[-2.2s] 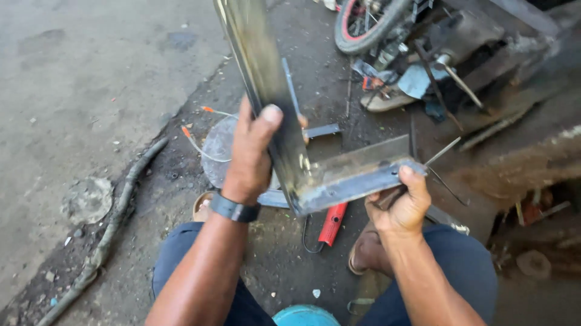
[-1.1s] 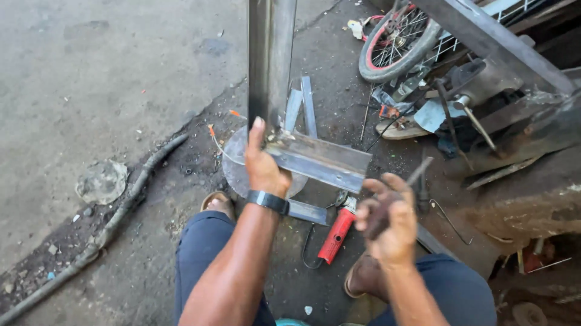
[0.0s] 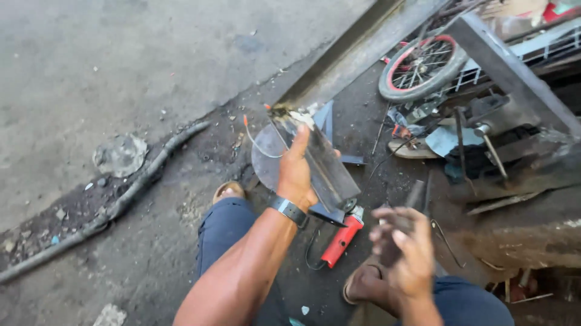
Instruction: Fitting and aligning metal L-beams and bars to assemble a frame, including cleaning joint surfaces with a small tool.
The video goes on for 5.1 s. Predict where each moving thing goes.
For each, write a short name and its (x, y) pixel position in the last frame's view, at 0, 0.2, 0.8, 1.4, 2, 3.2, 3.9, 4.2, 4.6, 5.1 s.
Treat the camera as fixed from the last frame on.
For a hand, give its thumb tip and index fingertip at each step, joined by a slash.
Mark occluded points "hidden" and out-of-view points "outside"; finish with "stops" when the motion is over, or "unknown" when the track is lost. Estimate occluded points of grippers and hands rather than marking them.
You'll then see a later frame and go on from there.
welded L-shaped angle iron bracket: (313, 86) (310, 87) (302, 85) (303, 87) (309, 96) (291, 95) (308, 99) (306, 89) (314, 92) (296, 96)
small file with brown handle: (401, 226) (411, 224) (379, 205) (376, 194) (335, 183) (357, 186) hidden hidden hidden (339, 182)
left hand: (303, 124)/(321, 138) (304, 127)/(327, 141) (300, 124)/(318, 123) (303, 131)/(326, 132) (314, 143)/(325, 147) (318, 129)/(324, 139) (314, 133)/(321, 143) (311, 135)/(321, 141) (323, 167)/(322, 157) (319, 136)/(326, 143)
right hand: (394, 230)/(397, 212) (410, 241)/(418, 209) (395, 229)/(387, 202) (380, 198)/(386, 195) (336, 178)/(349, 176) (367, 165)/(381, 173) (363, 118)/(350, 146) (355, 102)/(344, 143) (349, 130)/(339, 158) (376, 140)/(362, 168)

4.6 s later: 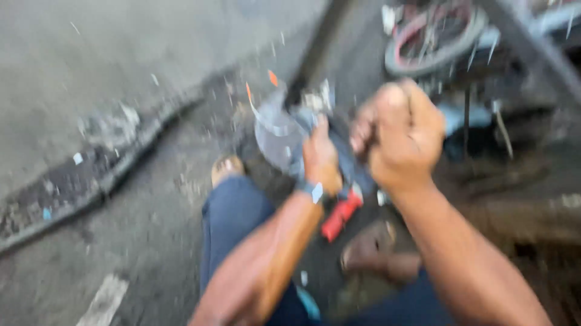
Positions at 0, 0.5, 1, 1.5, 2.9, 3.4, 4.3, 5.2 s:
welded L-shaped angle iron bracket: (313, 72) (300, 76) (306, 82) (318, 71) (304, 74) (303, 67) (336, 71) (385, 142)
small file with brown handle: hidden (355, 169) hidden hidden hidden hidden (399, 201) (421, 292)
left hand: (322, 151)/(321, 140) (326, 120)/(330, 127) (313, 157)/(309, 131) (310, 124)/(325, 129) (316, 124)/(325, 123) (321, 117)/(323, 124) (332, 127)/(350, 133) (358, 142)/(340, 158)
right hand: (369, 114)/(353, 143) (397, 125)/(378, 154) (390, 87)/(369, 122) (343, 118)/(337, 144) (371, 223)/(366, 176) (343, 227)/(343, 174) (377, 191)/(373, 190) (402, 278)/(401, 261)

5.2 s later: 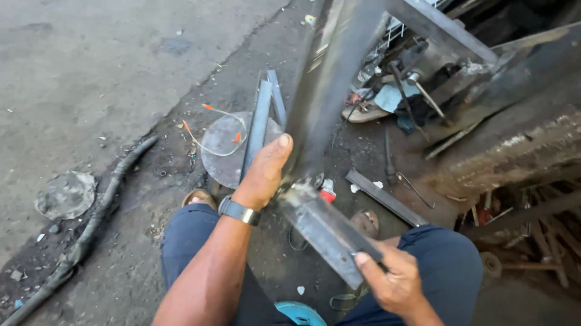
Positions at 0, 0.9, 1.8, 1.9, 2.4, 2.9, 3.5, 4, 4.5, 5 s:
welded L-shaped angle iron bracket: (311, 131) (257, 116) (262, 102) (261, 108) (275, 108) (286, 108) (284, 111) (269, 109) (286, 119) (263, 110)
small file with brown handle: (381, 264) (451, 203) (310, 172) (307, 173) (324, 165) (319, 168) (312, 173) (316, 177) (333, 166) (352, 155)
left hand: (284, 138)/(274, 158) (241, 127)/(252, 120) (268, 118)/(263, 131) (273, 120)/(264, 130) (286, 124)/(278, 126) (274, 127)/(277, 137) (264, 130)/(274, 128) (254, 131)/(265, 125) (276, 132)/(283, 135) (247, 128)/(266, 131)
right hand: (361, 256)/(359, 239) (490, 159)/(484, 151) (330, 134)/(324, 125) (319, 131)/(312, 124) (323, 122)/(318, 130) (300, 119)/(293, 118) (325, 126)/(315, 133) (329, 135)/(323, 155) (295, 135)/(293, 149) (376, 115)/(375, 119)

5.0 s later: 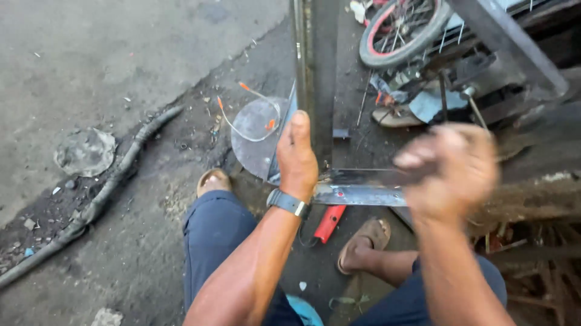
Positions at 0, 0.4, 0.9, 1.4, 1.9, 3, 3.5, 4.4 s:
welded L-shaped angle iron bracket: (318, 104) (272, 122) (269, 132) (278, 142) (290, 122) (280, 132) (278, 139) (262, 135)
small file with brown handle: (413, 172) (423, 207) (374, 197) (363, 212) (375, 211) (363, 212) (351, 179) (375, 240)
left hand: (298, 120)/(314, 126) (226, 89)/(257, 80) (241, 91)/(260, 96) (271, 95)/(277, 99) (273, 98)/(280, 90) (264, 100)/(268, 96) (263, 107)/(270, 107) (240, 98)/(247, 98)
right hand: (454, 135)/(450, 139) (457, 204)/(453, 201) (401, 212)/(394, 193) (377, 236)/(382, 207) (378, 237)/(377, 225) (363, 226)/(370, 207) (377, 198)/(370, 181) (384, 249)/(383, 227)

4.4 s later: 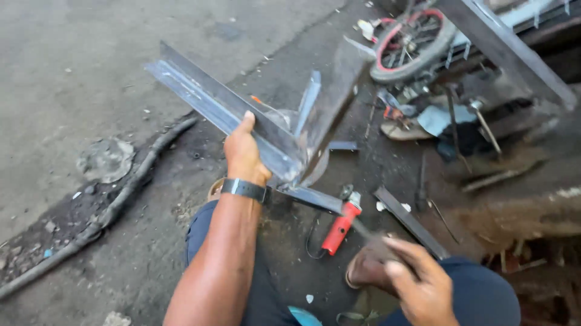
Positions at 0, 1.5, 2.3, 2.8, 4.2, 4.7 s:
welded L-shaped angle iron bracket: (271, 148) (277, 159) (265, 156) (284, 160) (293, 156) (286, 156)
small file with brown handle: (383, 248) (369, 183) (423, 179) (407, 171) (458, 149) (432, 133)
left hand: (250, 114)/(257, 114) (261, 133)/(267, 135) (248, 126)/(255, 130) (280, 130)/(275, 136) (287, 126)/(284, 124) (283, 130)/(277, 128)
right hand: (392, 258)/(391, 236) (375, 202)/(372, 186) (447, 202)/(449, 187) (424, 190)/(424, 178) (454, 146)/(456, 142) (459, 138)/(463, 138)

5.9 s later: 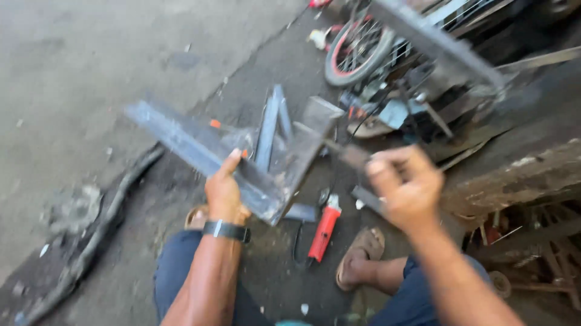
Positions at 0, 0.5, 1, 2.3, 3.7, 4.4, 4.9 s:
welded L-shaped angle iron bracket: (250, 181) (221, 164) (229, 159) (240, 151) (266, 151) (261, 149) (241, 141)
small file with brown handle: (354, 157) (449, 205) (363, 216) (362, 230) (349, 236) (319, 236) (395, 223)
left hand: (237, 153)/(236, 156) (211, 139)/(200, 135) (236, 150)/(226, 142) (249, 156)/(240, 159) (269, 159)/(262, 165) (265, 153)/(260, 159) (246, 149)/(243, 141)
right hand: (372, 162)/(373, 160) (442, 222)/(436, 215) (362, 232)/(357, 189) (372, 240)/(372, 223) (343, 255)/(343, 236) (319, 246)/(319, 233) (387, 247)/(392, 225)

